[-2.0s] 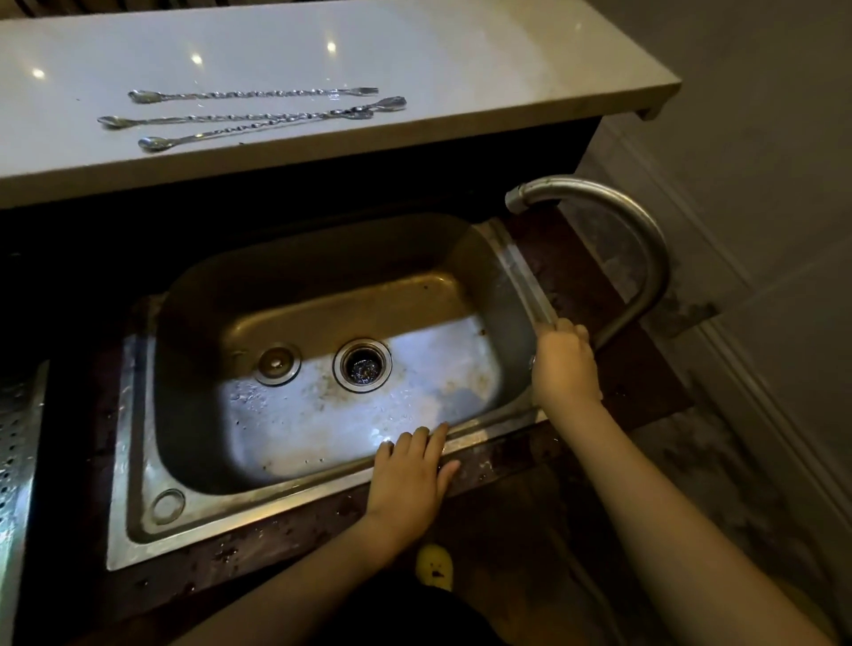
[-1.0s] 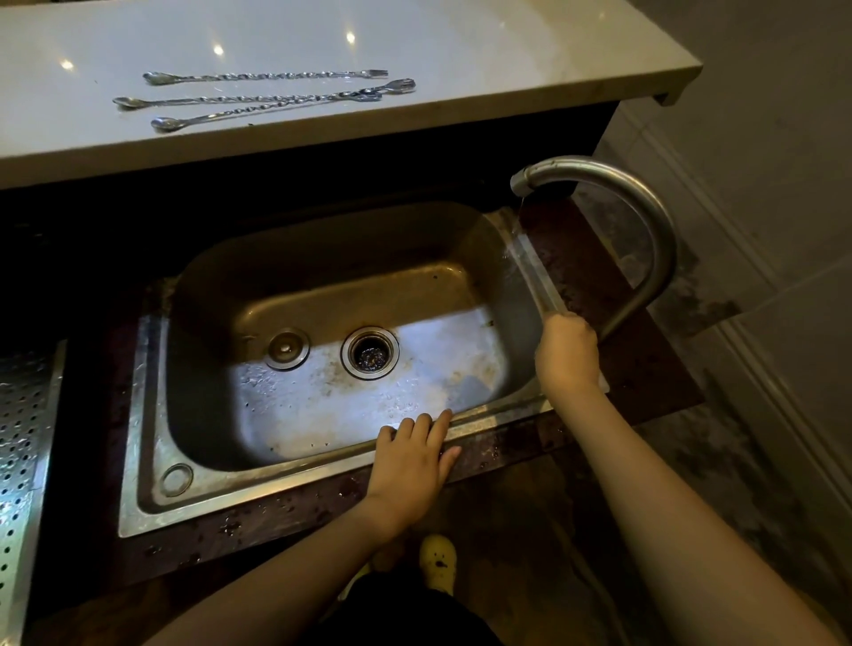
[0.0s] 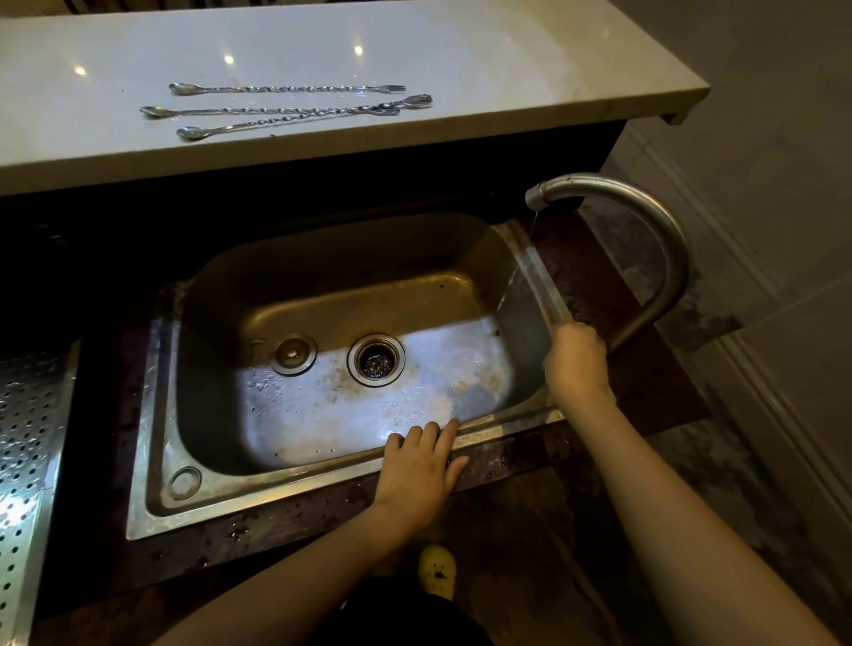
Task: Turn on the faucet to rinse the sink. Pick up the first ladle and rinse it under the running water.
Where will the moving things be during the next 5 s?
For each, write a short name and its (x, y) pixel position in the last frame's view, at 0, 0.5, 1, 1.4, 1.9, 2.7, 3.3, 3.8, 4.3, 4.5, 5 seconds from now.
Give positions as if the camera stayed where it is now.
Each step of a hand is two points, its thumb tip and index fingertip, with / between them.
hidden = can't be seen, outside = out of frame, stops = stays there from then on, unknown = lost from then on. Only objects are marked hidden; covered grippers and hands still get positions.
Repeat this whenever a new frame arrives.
twisted steel bar spoon: (306, 117) (306, 117) (306, 117) (306, 117) (307, 125) (417, 233) (503, 303) (508, 300) (507, 287) (516, 292) (513, 253)
left hand: (463, 453)/(451, 413) (460, 447)/(448, 412) (303, 196)/(288, 166) (232, 107)/(239, 95) (237, 106)/(249, 107) (410, 210)/(422, 217) (506, 270)/(514, 273) (512, 278)/(518, 284) (522, 261)/(530, 275) (528, 250)/(540, 266) (503, 202)/(522, 205)
right hand: (566, 348)/(562, 341) (497, 312)/(502, 315) (344, 138)/(344, 140) (300, 94)/(287, 80) (292, 101)/(288, 99) (429, 240)/(432, 242) (505, 250)/(505, 258) (511, 244)/(507, 249) (519, 233)/(518, 248) (521, 214)/(519, 237) (511, 263)/(496, 256)

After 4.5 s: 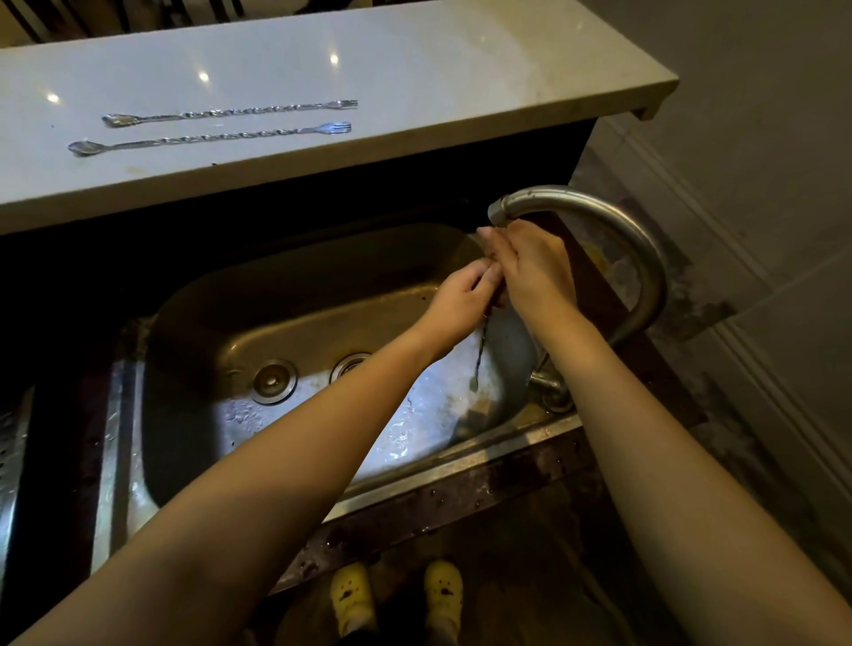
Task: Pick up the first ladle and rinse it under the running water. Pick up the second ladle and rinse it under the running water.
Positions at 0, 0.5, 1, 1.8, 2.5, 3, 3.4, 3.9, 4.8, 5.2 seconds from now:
twisted steel bar spoon: (487, 313) (482, 272) (477, 265) (426, 352) (430, 384) stops
twisted steel bar spoon: (212, 137) (212, 137) (212, 137) (212, 137) (212, 137) (212, 137) (212, 137) (217, 139) (235, 156) (390, 315)
left hand: (498, 266)/(513, 281) (467, 218)/(487, 220) (480, 235)/(488, 240) (442, 450)/(423, 413) (441, 449)/(418, 411) (444, 461)/(426, 421) (441, 469)/(423, 449) (441, 469)/(420, 452) (442, 467)/(423, 447) (435, 448)/(420, 428)
right hand: (486, 229)/(486, 255) (483, 280)/(467, 272) (479, 275)/(458, 268) (427, 353)/(430, 350) (432, 375)/(427, 372) (393, 339)/(399, 329) (319, 196)/(325, 194) (305, 112)/(299, 138) (309, 170)/(303, 181) (409, 360)/(405, 359)

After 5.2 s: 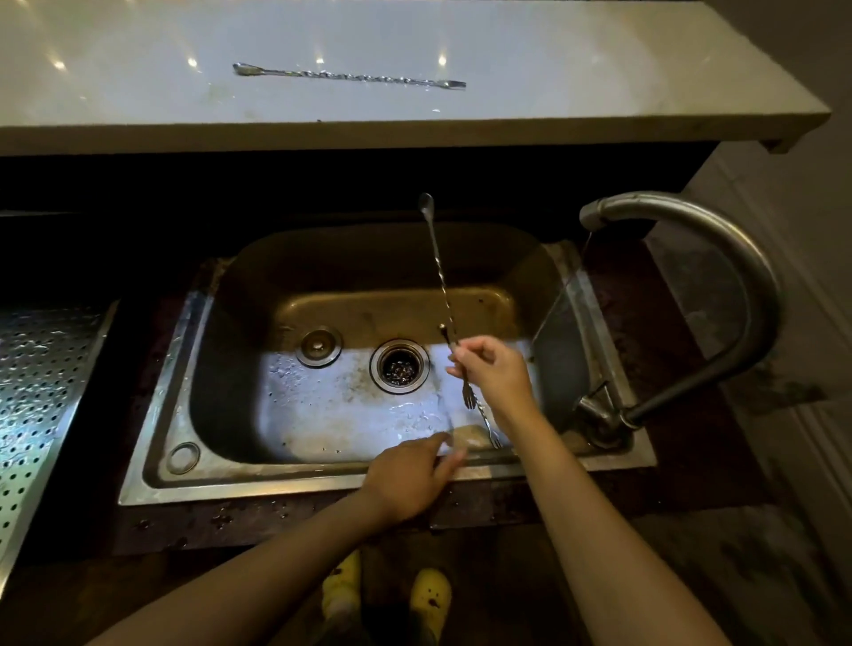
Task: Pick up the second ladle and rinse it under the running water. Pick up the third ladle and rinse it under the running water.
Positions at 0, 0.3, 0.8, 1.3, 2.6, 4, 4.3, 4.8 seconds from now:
twisted steel bar spoon: (447, 304) (486, 327) (548, 344) (536, 338) (524, 286) (476, 382) stops
left hand: (462, 448)/(451, 425) (484, 278)/(478, 262) (566, 280)/(586, 312) (559, 283)/(581, 278) (541, 263)/(550, 255) (455, 465)/(444, 448) (457, 463)/(439, 458) (351, 125)/(358, 130)
right hand: (456, 353)/(452, 350) (483, 380)/(479, 375) (529, 350)/(524, 353) (545, 326)/(526, 329) (529, 300)/(514, 291) (479, 374)/(478, 361) (447, 311)/(449, 303) (385, 51)/(391, 57)

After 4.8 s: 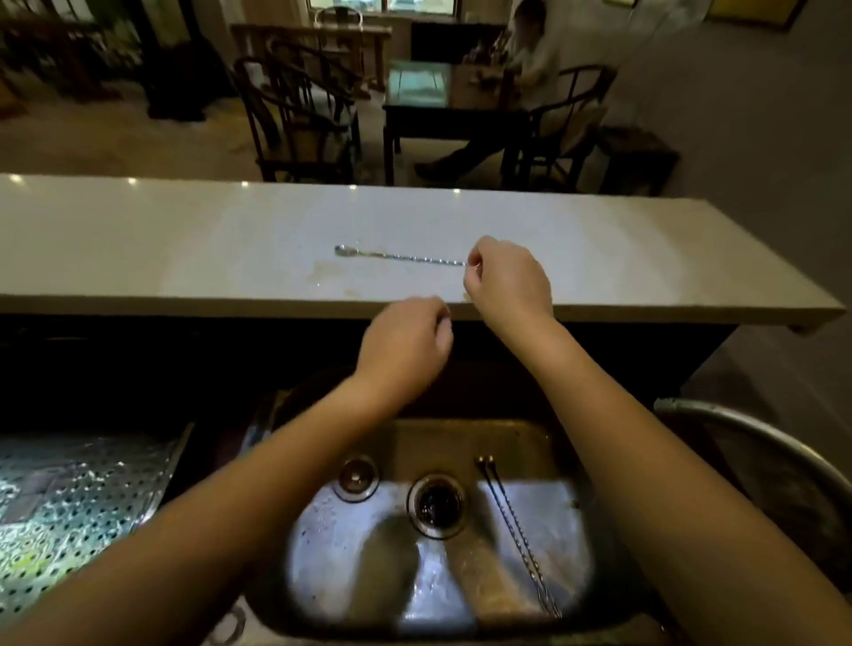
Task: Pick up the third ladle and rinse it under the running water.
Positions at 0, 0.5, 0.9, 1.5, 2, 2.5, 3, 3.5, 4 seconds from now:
twisted steel bar spoon: (429, 260) (428, 261) (431, 257) (525, 416) (582, 500) (603, 515) (615, 476) (607, 452) (481, 460)
left hand: (445, 316)/(447, 315) (389, 253)/(402, 261) (412, 251)/(422, 237) (530, 344)/(554, 358) (620, 443)/(626, 478) (628, 443)/(643, 485) (643, 410)/(655, 452) (627, 421)/(640, 459) (489, 429)/(508, 432)
right hand: (474, 259)/(475, 260) (461, 257)/(452, 268) (472, 270)/(473, 283) (523, 444)/(522, 439) (627, 414)/(609, 433) (638, 420)/(635, 453) (623, 476)/(608, 453) (575, 481)/(564, 481) (513, 533)/(524, 514)

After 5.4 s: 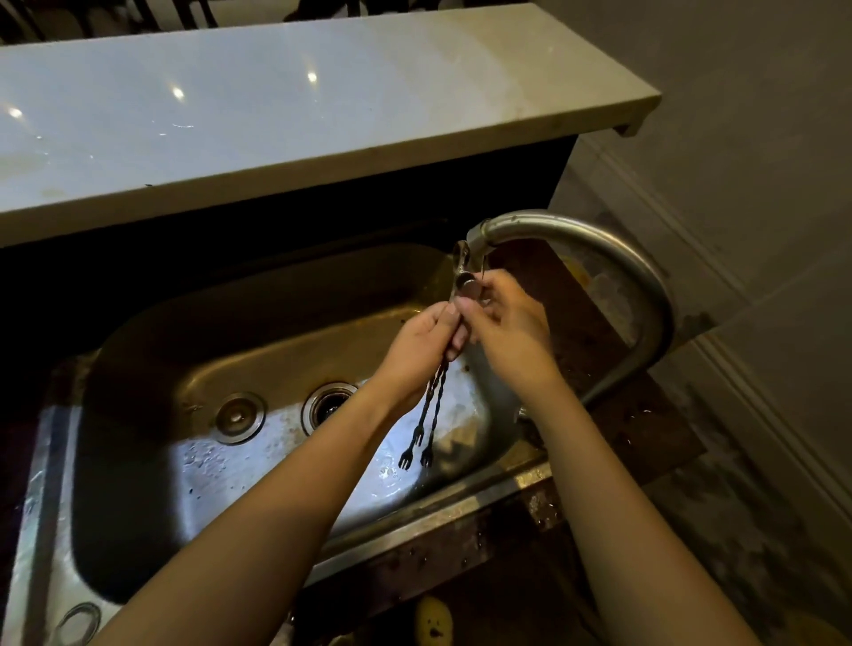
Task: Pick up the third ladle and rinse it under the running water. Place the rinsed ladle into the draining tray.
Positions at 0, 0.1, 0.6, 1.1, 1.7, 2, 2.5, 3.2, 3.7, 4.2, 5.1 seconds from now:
twisted steel bar spoon: (442, 370) (438, 371) (444, 357) (438, 352) (445, 368) (451, 366) (451, 298) (471, 286) (439, 279) (438, 338) outside
twisted steel bar spoon: (435, 368) (434, 368) (440, 354) (435, 349) (442, 366) (448, 365) (447, 298) (468, 286) (436, 279) (435, 338) outside
twisted steel bar spoon: (431, 362) (431, 364) (435, 353) (433, 348) (438, 367) (445, 365) (444, 299) (467, 285) (435, 279) (432, 341) outside
left hand: (456, 304)/(467, 334) (457, 302)/(467, 337) (462, 314)/(475, 334) (458, 307)/(473, 323) (469, 310)/(486, 330) (474, 304)/(491, 339) (449, 255)/(470, 243) (477, 262)/(498, 255) (443, 238)/(464, 255) (441, 292)/(464, 306) outside
right hand: (457, 296)/(458, 288) (461, 290)/(467, 303) (468, 294)/(470, 299) (464, 275)/(468, 294) (469, 245)/(480, 260) (476, 251)/(465, 279) (450, 319)/(428, 316) (457, 310)/(446, 329) (484, 368)/(476, 359) (519, 402)/(505, 402) outside

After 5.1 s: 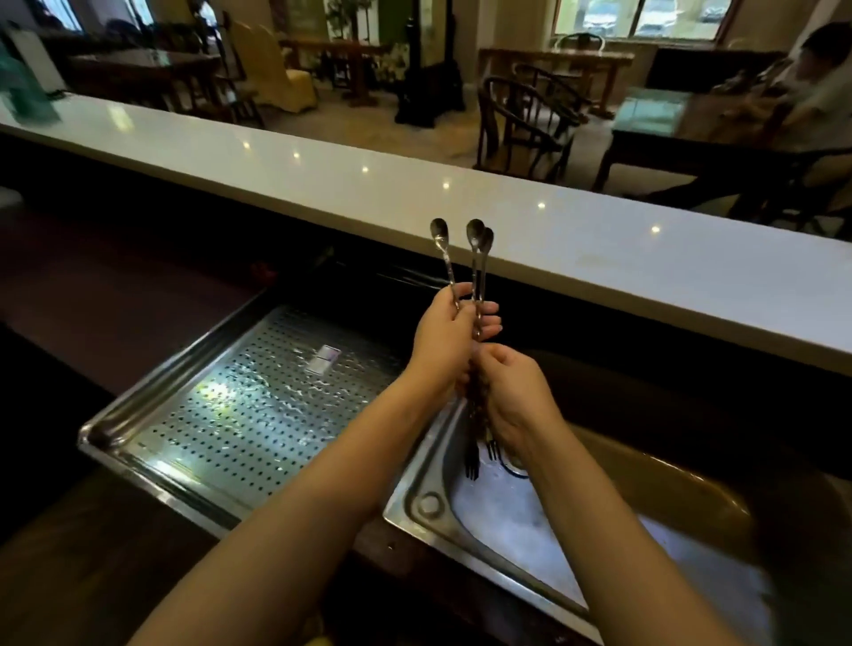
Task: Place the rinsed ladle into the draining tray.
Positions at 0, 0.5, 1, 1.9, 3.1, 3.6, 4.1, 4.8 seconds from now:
twisted steel bar spoon: (482, 344) (307, 331) (341, 362) (314, 365) (344, 400) stops
twisted steel bar spoon: (475, 344) (312, 332) (346, 363) (318, 364) (266, 387) (265, 390) (266, 394) (308, 406)
twisted steel bar spoon: (462, 333) (255, 295) (248, 366) (252, 377) stops
left hand: (468, 299)/(476, 284) (284, 303)/(297, 290) (272, 359)/(281, 349) (322, 356)/(328, 360) (305, 374)/(308, 370) (262, 394)/(258, 392) (241, 391)/(244, 395) (236, 393)/(248, 394)
right hand: (465, 342)/(452, 357) (303, 334)/(291, 340) (340, 362)/(339, 369) (318, 368)/(302, 385) (345, 384)/(353, 386) (357, 388)/(369, 381) (270, 387)/(282, 383) (314, 403)/(319, 403)

